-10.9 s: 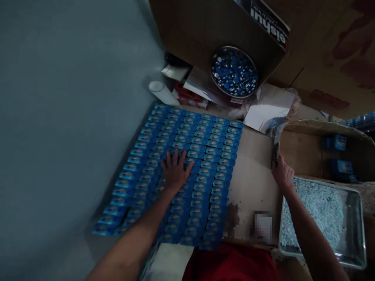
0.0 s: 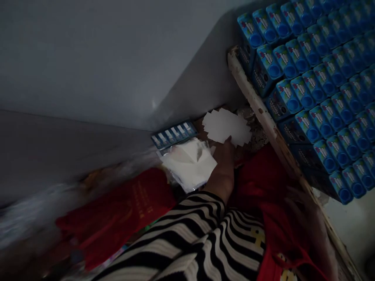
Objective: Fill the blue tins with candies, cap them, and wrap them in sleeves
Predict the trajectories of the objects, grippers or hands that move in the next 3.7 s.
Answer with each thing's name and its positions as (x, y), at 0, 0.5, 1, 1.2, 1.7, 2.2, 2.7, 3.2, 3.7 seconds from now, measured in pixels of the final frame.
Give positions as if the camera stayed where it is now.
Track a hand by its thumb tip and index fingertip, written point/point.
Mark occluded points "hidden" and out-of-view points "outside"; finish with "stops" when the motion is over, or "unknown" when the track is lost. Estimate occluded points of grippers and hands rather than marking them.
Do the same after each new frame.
stack of white carton blanks: hidden hidden hidden outside (358, 211) outside stops
white and blue folding carton: hidden hidden hidden hidden (334, 197) (354, 203) outside (347, 211) (353, 215)
right hand: (286, 199)/(286, 189) (272, 210)/(268, 196) outside outside (366, 194)/outside outside outside outside/(373, 192) outside

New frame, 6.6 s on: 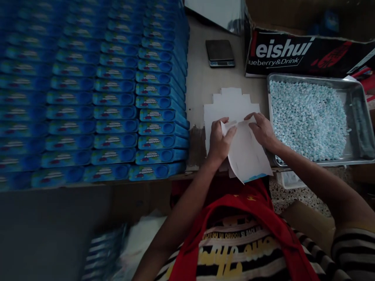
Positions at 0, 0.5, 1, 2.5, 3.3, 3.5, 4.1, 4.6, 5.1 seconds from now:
white and blue folding carton: (246, 151) (242, 153) (243, 142) (236, 137) (225, 130) (225, 128) (238, 134) (229, 126) (228, 124)
left hand: (233, 127)/(228, 120) (230, 128)/(224, 122) (223, 110)/(226, 118) (228, 141)/(231, 147) (234, 151)/(230, 147) (229, 146)/(225, 144) (222, 128)/(228, 135) (222, 140)/(229, 129) (226, 139)/(224, 134)
right hand: (251, 124)/(244, 120) (249, 126)/(243, 123) (247, 119)/(243, 107) (204, 103)/(211, 111) (240, 142)/(238, 141) (235, 143)/(238, 139) (264, 125)/(253, 126) (239, 127)/(231, 127) (241, 139)/(238, 137)

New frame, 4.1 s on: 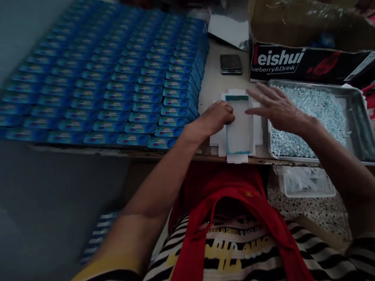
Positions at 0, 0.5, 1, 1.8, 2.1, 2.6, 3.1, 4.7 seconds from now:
white and blue folding carton: (239, 126) (231, 117) (231, 118) (288, 87) (321, 8) (301, 37) stops
white and blue folding carton: hidden hidden hidden (239, 128) (239, 128) (237, 118) (247, 118) (241, 140)
left hand: (225, 119)/(230, 126) (224, 128)/(231, 120) (228, 130)/(227, 127) (227, 110)/(223, 97) (240, 106)/(234, 90) (233, 83)/(232, 79) (226, 86)/(230, 86) (230, 113)/(232, 107)
right hand: (259, 113)/(250, 115) (240, 120)/(233, 119) (241, 131)/(239, 130) (295, 103)/(288, 99) (320, 30)/(320, 26) (254, 91)/(259, 78) (267, 96)/(268, 90) (247, 110)/(246, 109)

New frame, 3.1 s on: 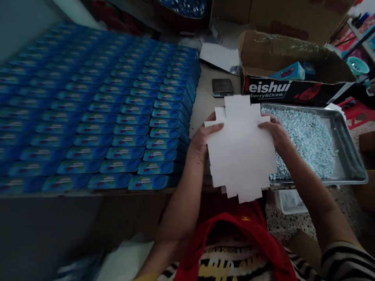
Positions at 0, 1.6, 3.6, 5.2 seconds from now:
white and blue folding carton: (241, 150) (236, 167) (230, 156) (227, 169)
left hand: (219, 118)/(223, 115) (224, 138)/(226, 132) (225, 149)/(225, 128) unknown
right hand: (259, 125)/(260, 117) (240, 136)/(240, 133) (242, 127)/(244, 124) (243, 153)/(238, 141)

